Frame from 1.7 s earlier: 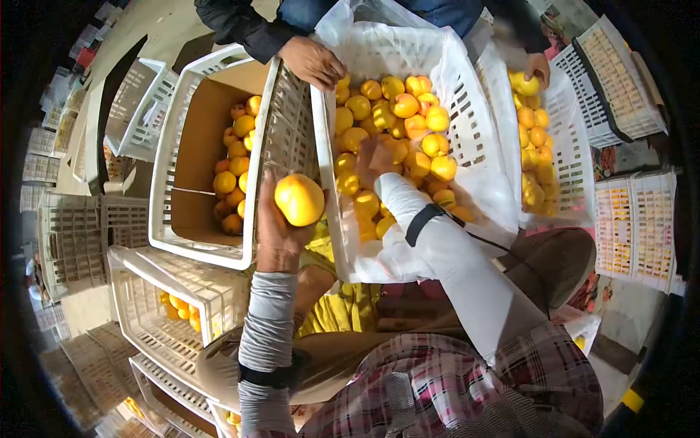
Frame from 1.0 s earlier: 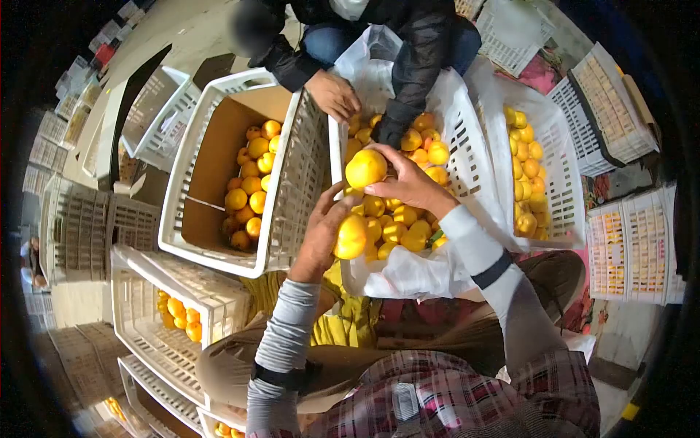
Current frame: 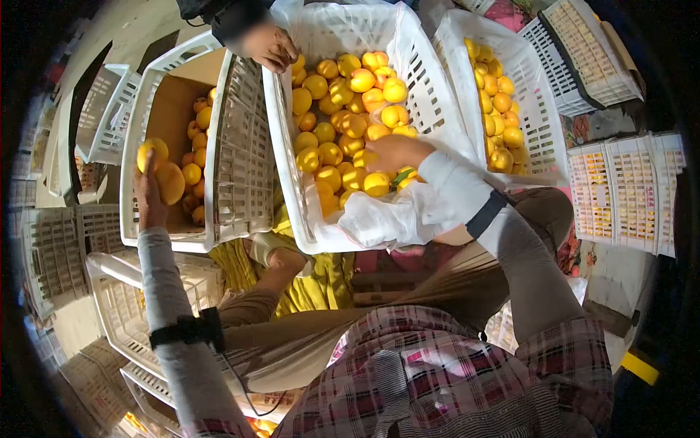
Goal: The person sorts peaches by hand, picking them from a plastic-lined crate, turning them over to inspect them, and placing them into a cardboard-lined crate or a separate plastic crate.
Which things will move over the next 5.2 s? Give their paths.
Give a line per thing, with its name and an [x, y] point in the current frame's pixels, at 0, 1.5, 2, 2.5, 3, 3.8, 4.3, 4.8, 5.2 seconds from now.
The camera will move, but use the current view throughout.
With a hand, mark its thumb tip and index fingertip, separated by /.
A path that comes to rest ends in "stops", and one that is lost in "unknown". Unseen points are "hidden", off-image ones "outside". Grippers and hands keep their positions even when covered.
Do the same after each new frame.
yellow peach with leaf: [407, 178] [341, 213] [339, 199] [342, 195] [335, 200] [320, 204] [199, 197] hidden hidden
yellow peach: hidden hidden hidden [331, 116] [311, 160] [294, 164] [162, 173] hidden hidden
yellow peach: hidden hidden hidden hidden [376, 131] [342, 109] [198, 146] hidden hidden
left hand: [151, 155]/[156, 152] [307, 183]/[332, 185] [312, 172]/[329, 171] [312, 166]/[328, 161] [298, 165]/[328, 155] [269, 179]/[305, 152] [184, 199]/[166, 172] [192, 199]/[186, 196] [240, 187]/[254, 163]
right hand: [366, 169]/[373, 153] [356, 131]/[361, 113] [352, 122]/[355, 98] [333, 100]/[322, 121] [364, 118]/[368, 115] [360, 81]/[324, 114] [313, 116]/[311, 101] [399, 128]/[406, 127] [390, 143]/[399, 128]

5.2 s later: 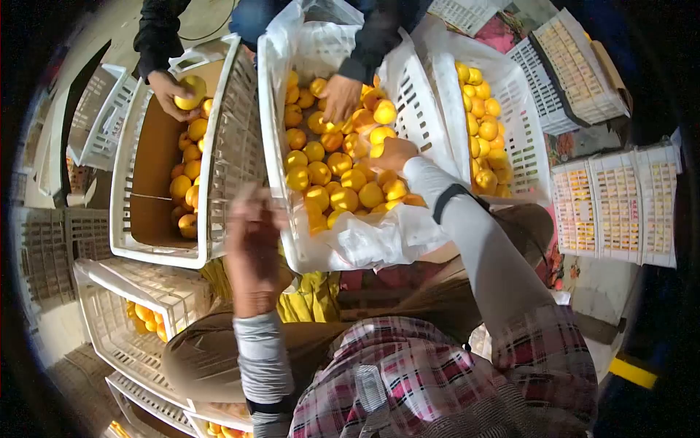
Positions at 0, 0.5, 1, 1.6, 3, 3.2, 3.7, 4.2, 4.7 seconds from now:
yellow peach: [380, 157] [324, 205] [324, 208] [347, 229] hidden hidden hidden hidden hidden
yellow peach: hidden hidden [377, 157] [343, 185] hidden hidden hidden hidden hidden
yellow peach: hidden hidden hidden hidden [309, 219] [305, 224] [319, 226] [339, 238] [331, 245]
yellow peach: hidden hidden hidden hidden hidden hidden hidden [369, 165] [331, 199]
left hand: [237, 209]/[250, 184] [290, 191]/[322, 179] [298, 192]/[315, 182] [323, 187]/[353, 186] [274, 201]/[307, 188] [273, 204]/[302, 195] [292, 198]/[309, 198] [313, 194]/[344, 189] [306, 200]/[340, 192]
right hand: [378, 165]/[388, 150] [384, 189]/[386, 175] [382, 139]/[366, 154] [360, 156]/[335, 155] [366, 162]/[362, 164] [378, 205]/[382, 195] [390, 208]/[394, 196] [381, 136]/[361, 145] [391, 200]/[388, 189]

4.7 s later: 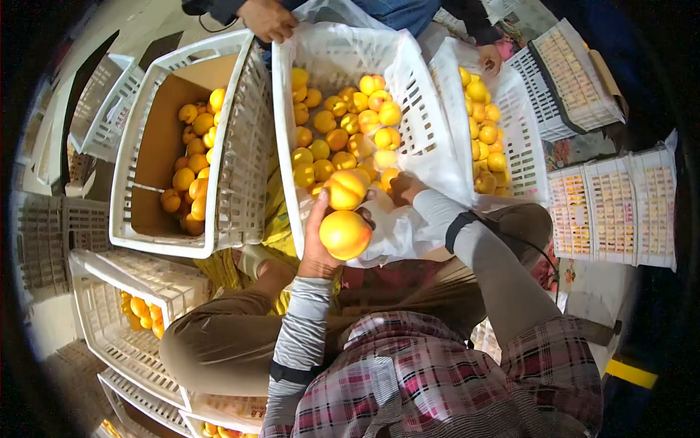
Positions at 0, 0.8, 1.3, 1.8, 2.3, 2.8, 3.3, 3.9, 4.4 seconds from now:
yellow peach: [345, 234] [339, 226] [316, 225] [170, 189] hidden hidden hidden hidden hidden
yellow peach: [346, 189] [333, 182] [299, 184] [155, 168] hidden hidden hidden hidden hidden
yellow peach: [390, 181] [387, 148] [340, 186] [188, 162] hidden hidden hidden hidden hidden
brown cardboard liner: [162, 142] [162, 142] [162, 142] [162, 142] [162, 142] [162, 142] [176, 181] [202, 188] [197, 164]
left hand: [321, 189]/[354, 184] [309, 184]/[341, 173] [264, 200]/[299, 172] [134, 182]/[158, 161] [149, 200]/[144, 185] [133, 267]/[136, 255] [149, 236]/[151, 227] [167, 246]/[167, 244] [178, 249]/[174, 244]
right hand: [393, 199]/[391, 189] [386, 157]/[382, 137] [362, 178]/[347, 150] [354, 171]/[342, 153] [216, 261]/[204, 229] [221, 248]/[221, 246] [228, 242]/[230, 235] [244, 228]/[252, 229] [251, 239]/[259, 238]

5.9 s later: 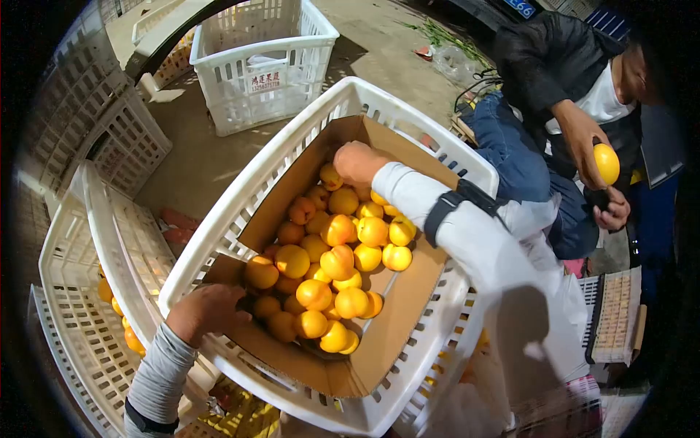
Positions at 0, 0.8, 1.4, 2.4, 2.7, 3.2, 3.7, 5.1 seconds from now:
brown cardboard liner: [306, 246] [321, 254] [318, 240] [314, 264] [334, 278] [321, 265] [310, 266] [310, 216]
left hand: [245, 319]/[239, 299] [248, 319]/[242, 295] [277, 297]/[277, 264] [366, 165]/[371, 159] [338, 347]/[341, 347] [331, 393]/[330, 393] [266, 332]/[261, 324] outside
right hand: [349, 170]/[349, 166] [400, 177]/[409, 182] [433, 203]/[441, 203] [437, 210]/[433, 203] [442, 215]/[440, 207] [441, 216]/[442, 205] [436, 219]/[440, 205] [487, 407]/[483, 388]

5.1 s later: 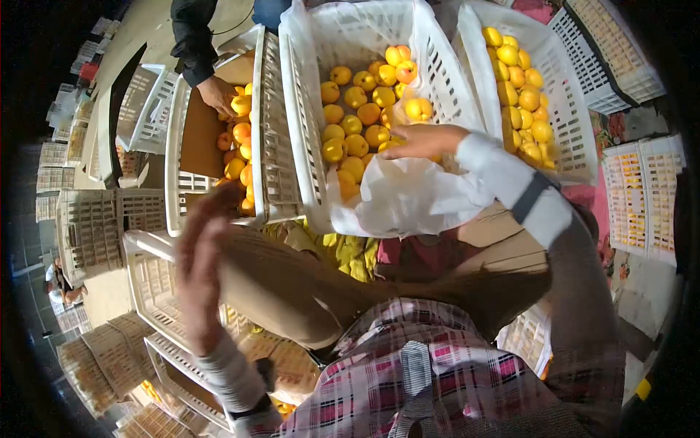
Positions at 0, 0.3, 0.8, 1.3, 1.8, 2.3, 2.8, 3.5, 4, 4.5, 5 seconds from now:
yellow peach: hidden hidden hidden hidden [354, 176] [333, 161] [316, 181] [307, 183] [295, 201] [289, 197] [261, 194]
yellow peach: hidden hidden hidden hidden hidden hidden hidden [317, 140] [272, 160] [284, 155] [245, 155]
white plastic liner: [407, 197] [420, 210] [406, 217] [403, 231] stops
left hand: [223, 218]/[227, 189] [383, 208]/[378, 175] [382, 247]/[381, 228] [373, 246]/[372, 236] [342, 200]/[350, 192] [302, 181]/[320, 167] [327, 196]/[304, 167] [316, 196]/[289, 174] [270, 203]/[301, 189] [289, 209]/[287, 190] [257, 216]/[252, 195]
right hand: [390, 155]/[400, 144] [419, 197]/[422, 192] [432, 247]/[433, 241] [363, 170]/[366, 161] [361, 184]/[357, 170] [337, 133]/[328, 146] [359, 167]/[347, 159] [336, 123]/[310, 135] [273, 153]/[276, 156] [285, 146]/[284, 149] [249, 142]/[245, 153]

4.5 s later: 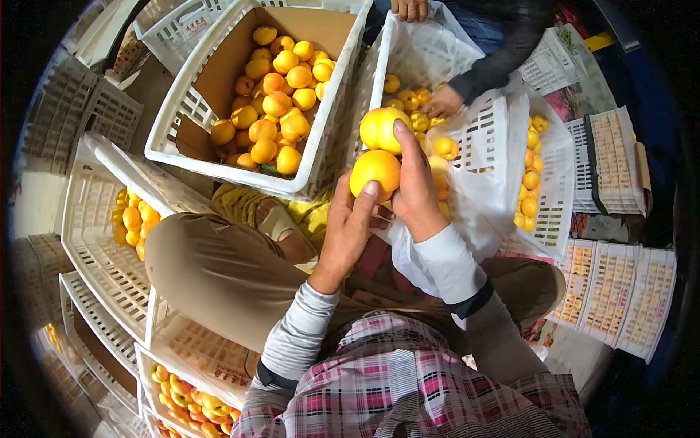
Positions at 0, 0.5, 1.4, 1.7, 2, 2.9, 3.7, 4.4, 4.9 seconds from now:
yellow peach: [375, 175] [350, 157] hidden hidden hidden hidden hidden hidden hidden
yellow peach: [385, 130] [349, 105] hidden hidden hidden hidden hidden hidden hidden
yellow peach: hidden hidden hidden [382, 170] [366, 180] [410, 175] [403, 185] [373, 160] [329, 129]
yellow peach: hidden hidden hidden hidden hidden hidden hidden [437, 133] [352, 164]
left hand: [380, 188]/[367, 166] [345, 179]/[326, 151] [396, 212]/[397, 197] [434, 290]/[440, 282] [454, 263]/[461, 261] [418, 194]/[389, 156] [375, 167]/[390, 156] [354, 159]/[374, 150] [300, 138]/[343, 121]
right hand: [402, 125]/[380, 124] [373, 96]/[343, 103] [369, 72]/[358, 94] [413, 166]/[415, 159] [367, 194]/[363, 181] [411, 165]/[403, 165] [384, 203]/[380, 194] [464, 129]/[432, 126] [444, 147]/[458, 113]

